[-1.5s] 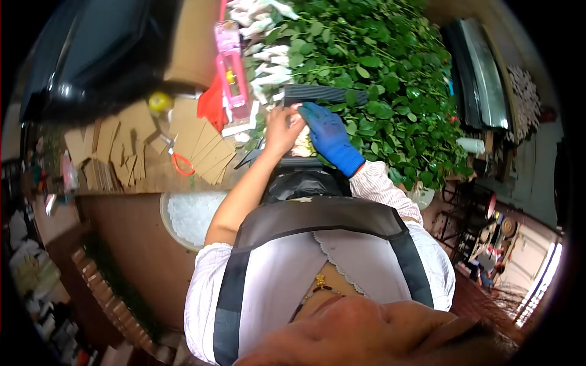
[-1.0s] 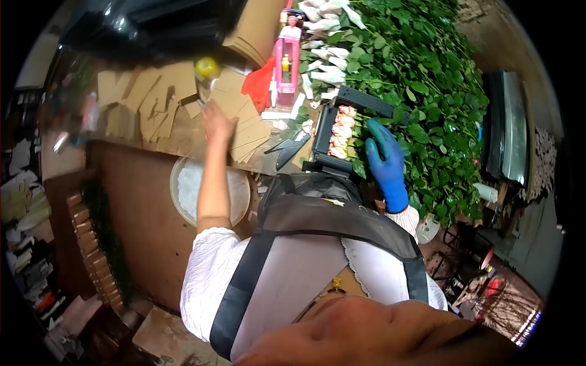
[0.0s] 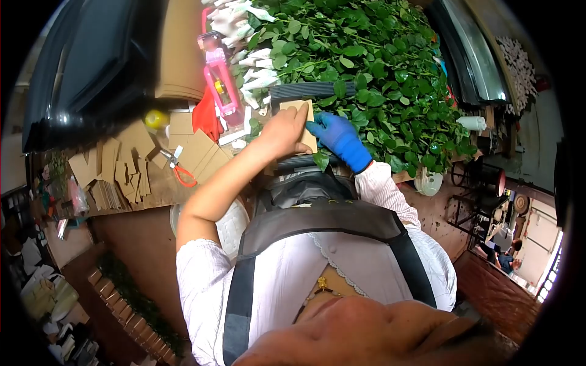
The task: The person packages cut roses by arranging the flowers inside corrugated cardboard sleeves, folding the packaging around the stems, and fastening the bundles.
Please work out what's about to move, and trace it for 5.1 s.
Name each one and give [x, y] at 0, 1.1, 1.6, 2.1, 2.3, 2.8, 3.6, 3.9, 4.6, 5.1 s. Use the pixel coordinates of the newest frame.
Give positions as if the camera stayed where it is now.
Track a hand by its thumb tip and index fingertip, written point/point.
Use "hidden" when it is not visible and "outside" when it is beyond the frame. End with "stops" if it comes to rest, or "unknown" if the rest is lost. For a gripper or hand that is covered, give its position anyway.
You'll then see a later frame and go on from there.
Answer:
rose bundle in black corrugated sleeve: [313, 124] [314, 134] [307, 128] [309, 124] [310, 124] [307, 124] [300, 128] [301, 128] [296, 127] [296, 127]
small brown cardboard insert: [299, 126] [298, 125] [302, 113] [291, 107] [291, 107] hidden hidden hidden hidden hidden
black plier stapler: [251, 166] [251, 166] [251, 166] [246, 167] [244, 167] [240, 169] [263, 130] [269, 130] [269, 166] [273, 158]
left hand: [308, 150]/[306, 106] [307, 150]/[299, 112] [304, 111]/[300, 104] [296, 145]/[306, 128] [302, 138]/[309, 123] [277, 144]/[275, 135] [256, 148]/[257, 131] [253, 148]/[251, 137] [253, 160]/[252, 156] [236, 111]/[235, 107]
right hand: [310, 125]/[317, 124] [344, 171]/[340, 162] [310, 137]/[315, 105] [309, 111]/[314, 102] [304, 88]/[300, 73] [316, 134]/[303, 119] [316, 142]/[301, 117] [315, 137]/[302, 117] stops

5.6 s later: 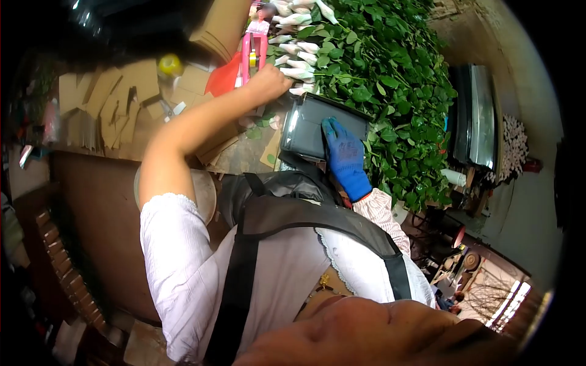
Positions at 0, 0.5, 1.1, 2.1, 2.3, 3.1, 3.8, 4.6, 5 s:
rose bundle in black corrugated sleeve: [323, 128] [355, 134] [343, 134] [346, 135] [350, 132] [330, 130] stops
black plier stapler: [294, 141] [305, 133] [389, 147] [362, 160] [344, 174] [256, 128] stops
left hand: [280, 87]/[279, 85] [335, 172]/[329, 119] [340, 153]/[354, 130] [344, 153]/[354, 134] [339, 160]/[330, 120] [258, 36]/[249, 25] [251, 47]/[246, 51] [250, 95]/[245, 101] [330, 121]/[315, 123]
right hand: [331, 140]/[327, 122] [312, 163]/[334, 116] [383, 166]/[391, 148] [368, 180]/[380, 163] [359, 184]/[369, 156] [335, 152]/[328, 140] [332, 147]/[327, 136] [343, 153]/[336, 139] [362, 154]/[356, 139]

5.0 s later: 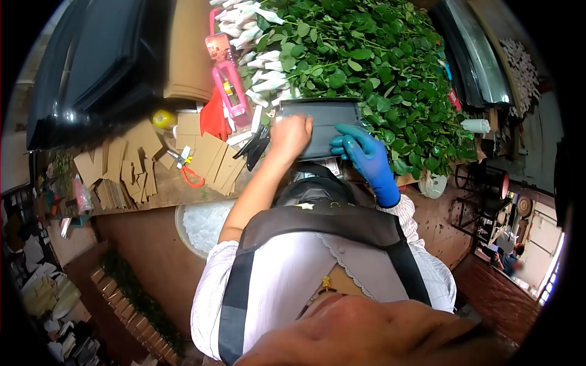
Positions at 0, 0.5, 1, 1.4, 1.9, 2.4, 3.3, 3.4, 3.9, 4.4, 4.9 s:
left hand: [313, 118]/[300, 126] [237, 111]/[226, 110] [245, 147]/[252, 148] [244, 120]/[246, 126] [353, 106]/[351, 101] [371, 126]/[374, 114] [347, 226]/[358, 219] [344, 243]/[353, 240] [343, 245]/[347, 243] [350, 242]/[353, 240] [362, 243]/[363, 240]
right hand: [349, 142]/[339, 128] [321, 149]/[312, 131] [247, 139]/[238, 143] [257, 164]/[261, 160] [394, 154]/[378, 151] [351, 155]/[348, 151] [389, 249]/[385, 233] [380, 277]/[374, 262] [379, 260]/[376, 244] [371, 259]/[369, 245] [357, 255]/[366, 246]

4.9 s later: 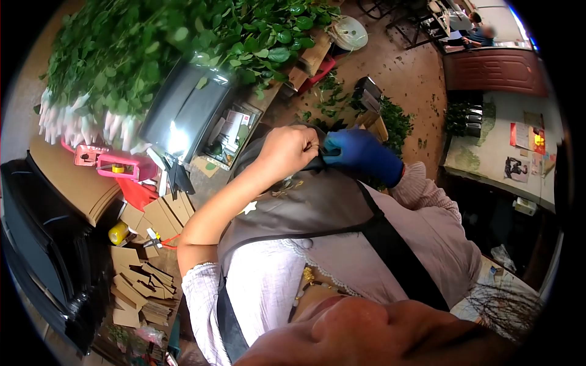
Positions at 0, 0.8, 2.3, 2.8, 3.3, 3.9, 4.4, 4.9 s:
rose bundle in black corrugated sleeve: [188, 110] [188, 110] [188, 110] [188, 110] [188, 110] [188, 110] [188, 110] [224, 54]
left hand: [312, 149]/[310, 146] [315, 161]/[320, 145] [321, 154]/[323, 128] [324, 147]/[328, 123] [326, 149]/[325, 122] [227, 139]/[228, 134] [195, 180]/[191, 179] [131, 118]/[153, 72]
right hand: [328, 160]/[327, 144] [341, 152]/[327, 141] [351, 156]/[341, 152] [327, 145]/[331, 123] [330, 151]/[321, 145] [182, 165]/[165, 166] [177, 173]/[180, 151] [331, 35]/[333, 24]

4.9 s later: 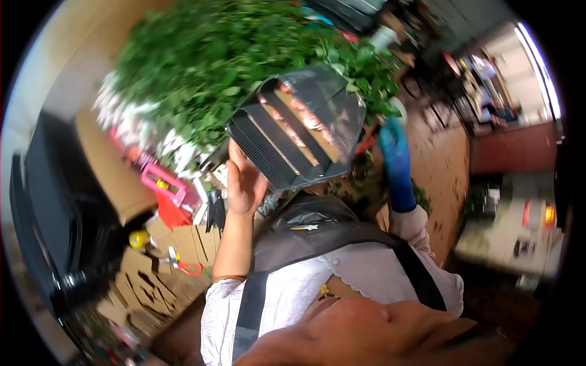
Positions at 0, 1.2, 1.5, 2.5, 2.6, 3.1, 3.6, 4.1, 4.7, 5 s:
rose bundle in black corrugated sleeve: [298, 126] [419, 157] [411, 167] [407, 183] [407, 183] [407, 183] [407, 183] [407, 183] [407, 183] hidden
large brown corrugated cardboard sheet: hidden hidden hidden hidden hidden [362, 132] [362, 132] [366, 133] [421, 163] [419, 135]
left hand: [222, 160]/[242, 124] [411, 133]/[406, 137] [401, 152]/[395, 156] [377, 172]/[371, 174] [377, 171]/[373, 174] [359, 168]/[354, 165] [363, 168]/[362, 170] [351, 169]/[348, 172] [397, 145]/[394, 148] [417, 127]/[414, 126]
right hand: [384, 132]/[387, 121] [438, 173]/[428, 171] [428, 184]/[418, 185] [400, 177]/[398, 181] [399, 168]/[399, 174] [356, 129]/[360, 133] [402, 156]/[398, 161] [370, 139]/[371, 146] [454, 175]/[459, 170] [441, 116]/[449, 87]

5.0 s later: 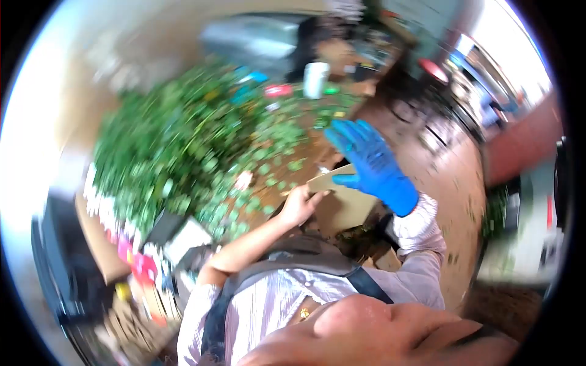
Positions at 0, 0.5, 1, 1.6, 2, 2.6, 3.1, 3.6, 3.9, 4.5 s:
large brown corrugated cardboard sheet: [341, 199] [171, 148] [158, 252] [167, 248] [180, 244] [189, 226] [178, 227] [185, 234] [179, 243] [180, 244]
small brown cardboard insert: hidden [153, 301] [153, 301] [153, 301] [153, 301] [153, 301] [142, 300] [173, 253] [181, 252] [176, 252]
left hand: [326, 194]/[326, 191] [210, 234]/[207, 228] [156, 268]/[159, 283] [190, 256]/[174, 238] [192, 257]/[175, 238] [192, 246]/[176, 235] [185, 258]/[175, 244] [182, 252]/[177, 238] [174, 268]/[165, 255] [184, 263]/[172, 247]
right hand: [339, 177]/[332, 131] [131, 92]/[113, 80] [138, 237]/[139, 230] [129, 251]/[119, 245] [156, 236]/[150, 229] [143, 297]/[136, 293] [145, 293]/[143, 294] [179, 251]/[181, 248] [184, 250]/[191, 251] [173, 247]/[178, 241]

